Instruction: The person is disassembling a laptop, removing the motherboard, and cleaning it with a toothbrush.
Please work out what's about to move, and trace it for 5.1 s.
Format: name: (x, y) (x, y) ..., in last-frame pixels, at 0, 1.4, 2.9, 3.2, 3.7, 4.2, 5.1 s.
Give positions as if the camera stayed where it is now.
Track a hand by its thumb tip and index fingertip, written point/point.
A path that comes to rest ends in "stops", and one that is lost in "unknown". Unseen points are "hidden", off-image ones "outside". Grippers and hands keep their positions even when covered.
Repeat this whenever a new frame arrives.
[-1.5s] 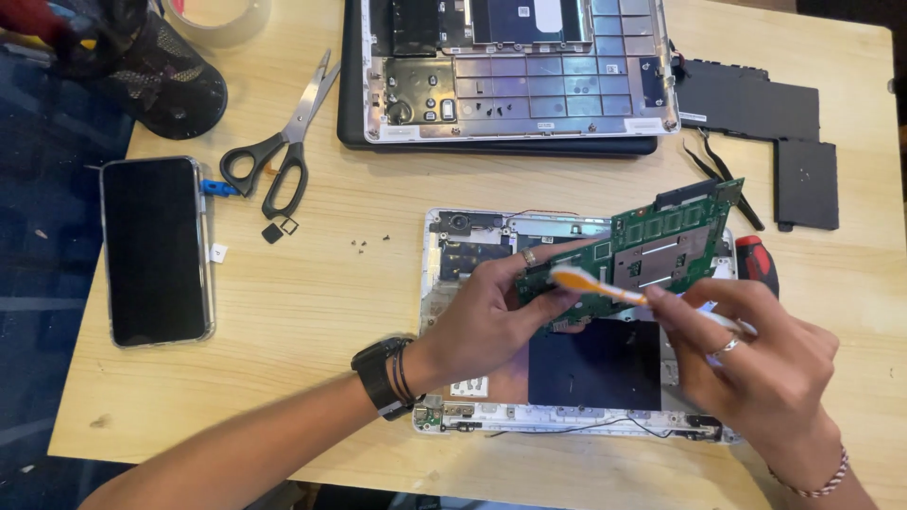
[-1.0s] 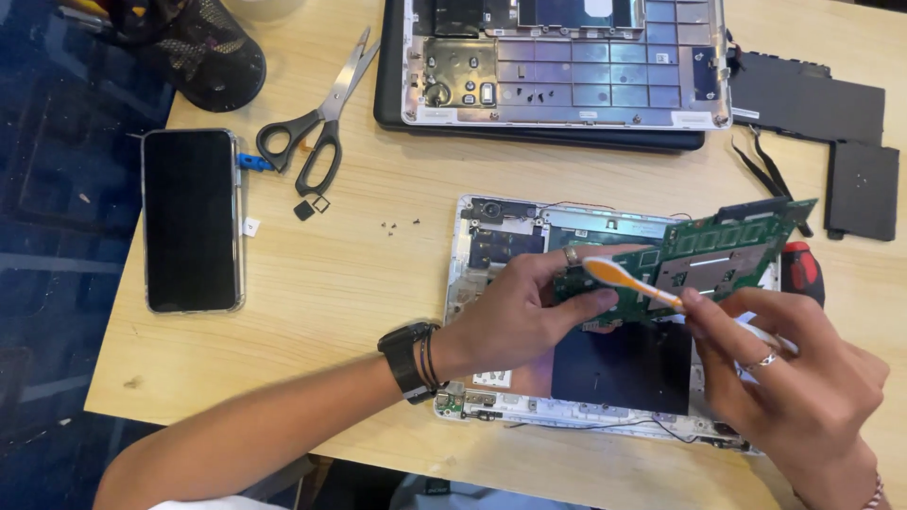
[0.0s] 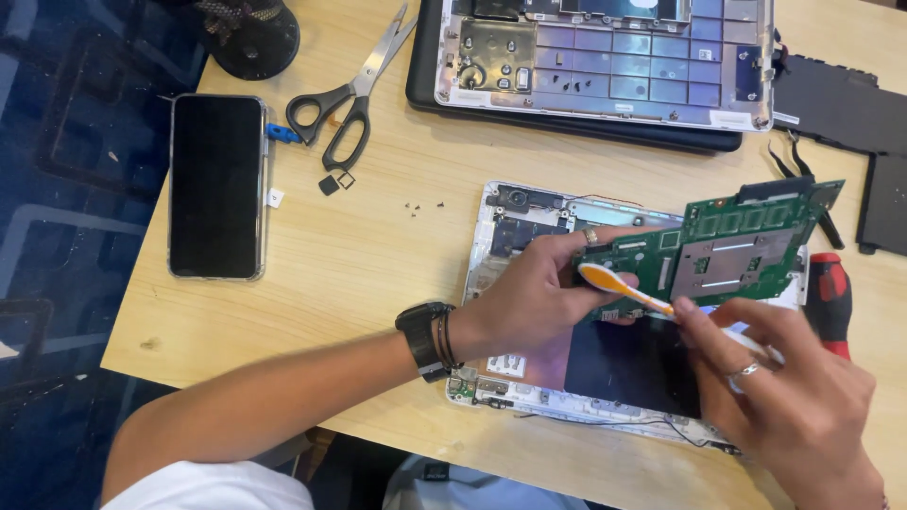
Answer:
green laptop motherboard: (709, 258) (699, 271) (710, 268) (699, 277) (728, 353) (685, 311) (680, 318)
orange and white toothbrush: (675, 312) (715, 308) outside (798, 377) outside (744, 303) (713, 296)
left hand: (635, 289)/(662, 234) (640, 298)/(648, 245) (636, 274)/(641, 228) (627, 259)/(636, 214) (669, 330)/(590, 344) (637, 289)/(652, 278) (639, 308)/(621, 317)
right hand: (698, 326)/(680, 304) (739, 334)/(721, 306) outside (755, 325)/(785, 310) (847, 290)/(836, 306) (755, 337)/(759, 302) (726, 329)/(719, 292)

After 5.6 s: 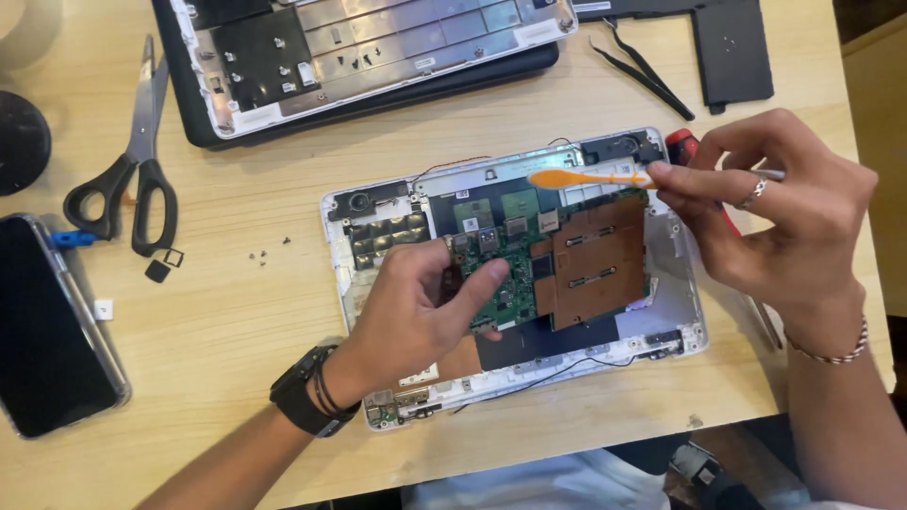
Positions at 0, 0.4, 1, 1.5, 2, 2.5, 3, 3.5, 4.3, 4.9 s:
orange and white toothbrush: (649, 178) (631, 211) (621, 220) (591, 237) (685, 170) (621, 248) (621, 268) (654, 243) (622, 265) (628, 258)
left hand: (505, 271)/(438, 310) (499, 269)/(422, 299) (507, 278)/(475, 307) (505, 284)/(519, 264) (502, 277)/(452, 315) (498, 270)/(439, 308) (500, 271)/(429, 308) (501, 270)/(433, 309) (501, 272)/(432, 308) (502, 274)/(440, 310)
right hand: (659, 173)/(659, 170) (648, 214)/(638, 205) (651, 231)/(618, 207) (644, 240)/(594, 219) (709, 193)/(702, 149) (666, 236)/(625, 228) (668, 263)/(626, 249) (697, 251)/(645, 237) (663, 269)/(619, 250) (666, 263)/(626, 244)

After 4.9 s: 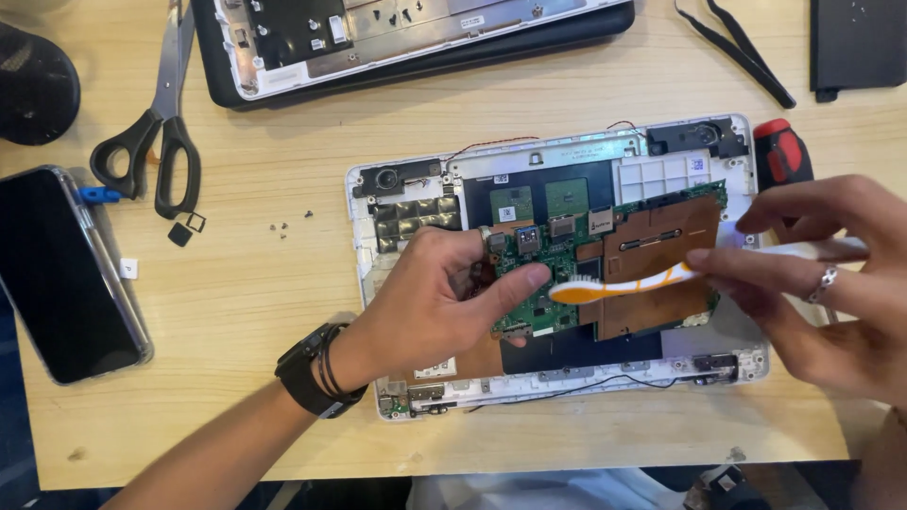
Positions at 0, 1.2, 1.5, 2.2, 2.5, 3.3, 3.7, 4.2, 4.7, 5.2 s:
orange and white toothbrush: (692, 268) (682, 289) (672, 285) (690, 261) (676, 281) (704, 254) (687, 273) (711, 245) (710, 244) (671, 295)
left hand: (542, 276)/(468, 307) (545, 282)/(504, 304) (546, 277)/(498, 309) (540, 274)/(493, 305) (539, 277)/(459, 301) (543, 273)/(517, 286) (541, 269)/(506, 298) (547, 272)/(520, 301) (543, 267)/(495, 301) (540, 271)/(506, 298)
right hand: (737, 279)/(692, 252) (731, 292)/(680, 269) (740, 289)/(674, 265) (733, 271)/(697, 259) (725, 278)/(683, 269) (741, 267)/(706, 257) (727, 276)/(686, 272) (731, 265)/(705, 252) (745, 264)/(708, 257) (719, 288)/(679, 277)

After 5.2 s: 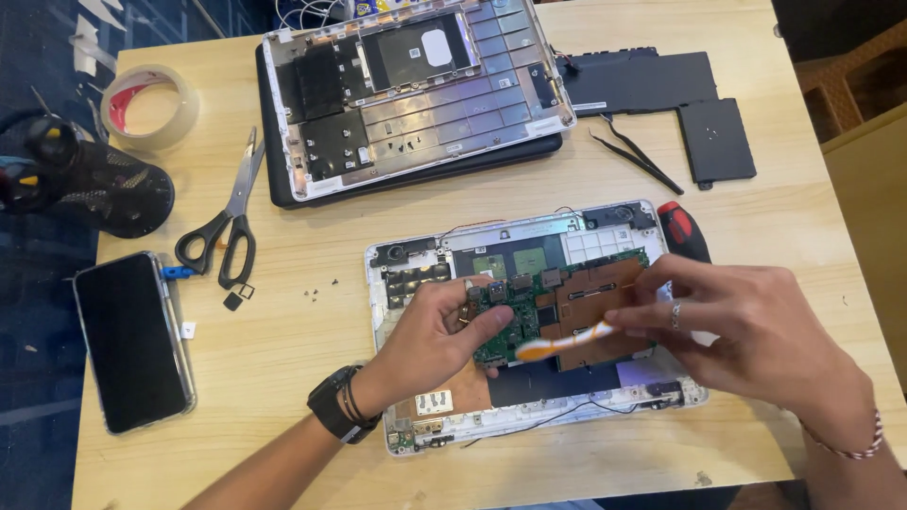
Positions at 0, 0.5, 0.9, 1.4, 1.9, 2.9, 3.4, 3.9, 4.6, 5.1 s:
green laptop motherboard: (560, 315) (561, 318) (558, 314) (558, 312) (556, 320) (559, 321) (550, 293) (531, 265) stops
orange and white toothbrush: (609, 327) (604, 337) (618, 299) (632, 295) (625, 289) (650, 256) (648, 225) (610, 276) (601, 246) (587, 256)
left hand: (510, 314)/(487, 339) (512, 313)/(508, 332) (507, 306)/(480, 336) (509, 309)/(511, 309) (510, 311)/(482, 336) (513, 314)/(490, 336) (493, 306)/(507, 286) (492, 325)/(473, 222) (490, 320)/(485, 225) (485, 319)/(484, 227)
right hand: (644, 321)/(611, 312) (644, 330)/(607, 326) (650, 319)/(614, 301) (663, 308)/(633, 297) (649, 300)/(632, 284) (666, 260)/(659, 250) (645, 234)/(645, 216) (599, 286)/(632, 270) (635, 258)/(606, 233) (621, 268)/(589, 241)

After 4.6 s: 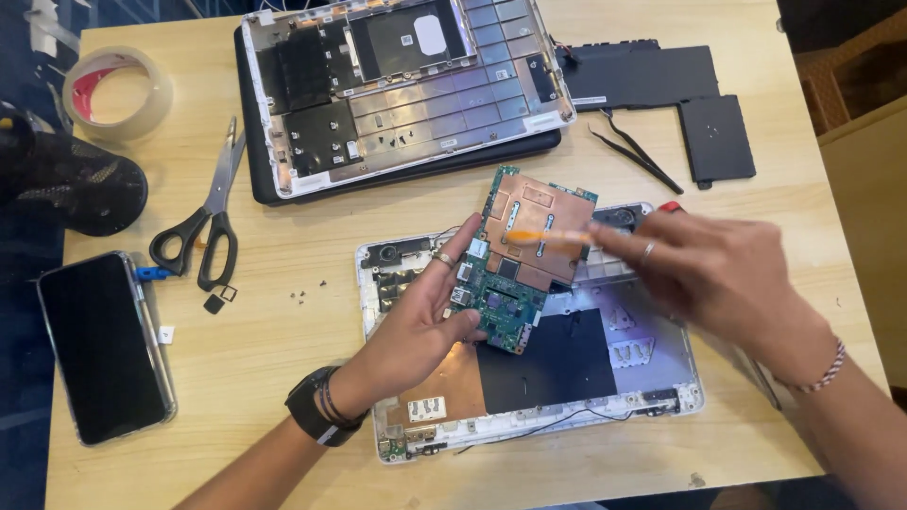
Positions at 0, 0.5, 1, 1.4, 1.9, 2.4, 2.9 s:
green laptop motherboard: (522, 258) (518, 257) (514, 257) (515, 255) (516, 250) (522, 244) (517, 240)
orange and white toothbrush: (592, 238) (578, 248) (595, 226) (616, 241) (604, 249) (601, 256) (553, 319)
left hand: (478, 315)/(474, 216) (474, 314)/(473, 218) (476, 312)/(471, 217) (477, 311)/(471, 215) (476, 307)/(471, 213) (473, 282)/(474, 216) (471, 284)/(474, 212)
right hand: (627, 250)/(598, 225) (612, 261)/(581, 233) (623, 254)/(589, 227) (673, 247)/(626, 235) (647, 260)/(608, 243) (630, 272)/(596, 259) (585, 318)/(552, 305)

